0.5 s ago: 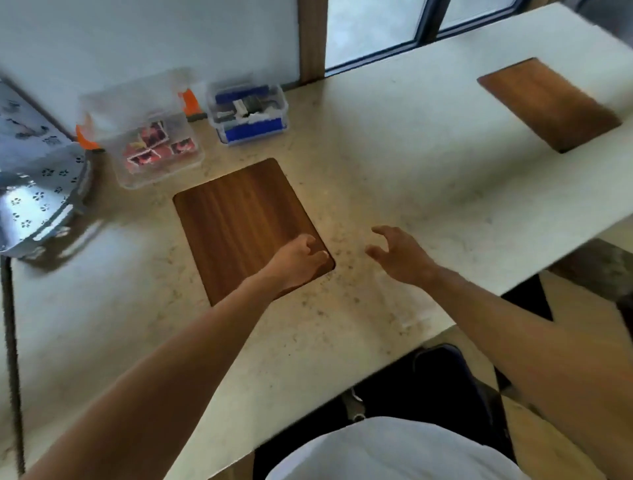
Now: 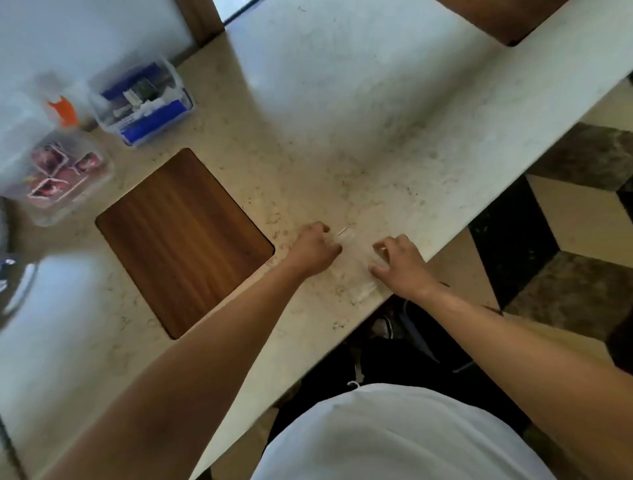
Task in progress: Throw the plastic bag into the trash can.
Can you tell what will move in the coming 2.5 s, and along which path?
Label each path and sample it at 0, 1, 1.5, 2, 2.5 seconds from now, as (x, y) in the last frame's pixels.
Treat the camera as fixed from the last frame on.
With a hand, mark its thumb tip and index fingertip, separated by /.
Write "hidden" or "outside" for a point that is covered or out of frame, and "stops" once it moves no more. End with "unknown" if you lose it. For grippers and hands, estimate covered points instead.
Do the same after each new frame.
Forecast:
small clear plastic zip bag: (358, 260) (444, 306) (466, 343) (434, 331) (425, 329)
left hand: (340, 247)/(327, 232) (449, 288)/(442, 293) (480, 330)/(474, 327) (441, 317)/(440, 316) (436, 314)/(432, 313)
right hand: (368, 269)/(377, 251) (468, 329)/(469, 326) (499, 354)/(496, 352) (458, 343)/(460, 340) (448, 337)/(451, 337)

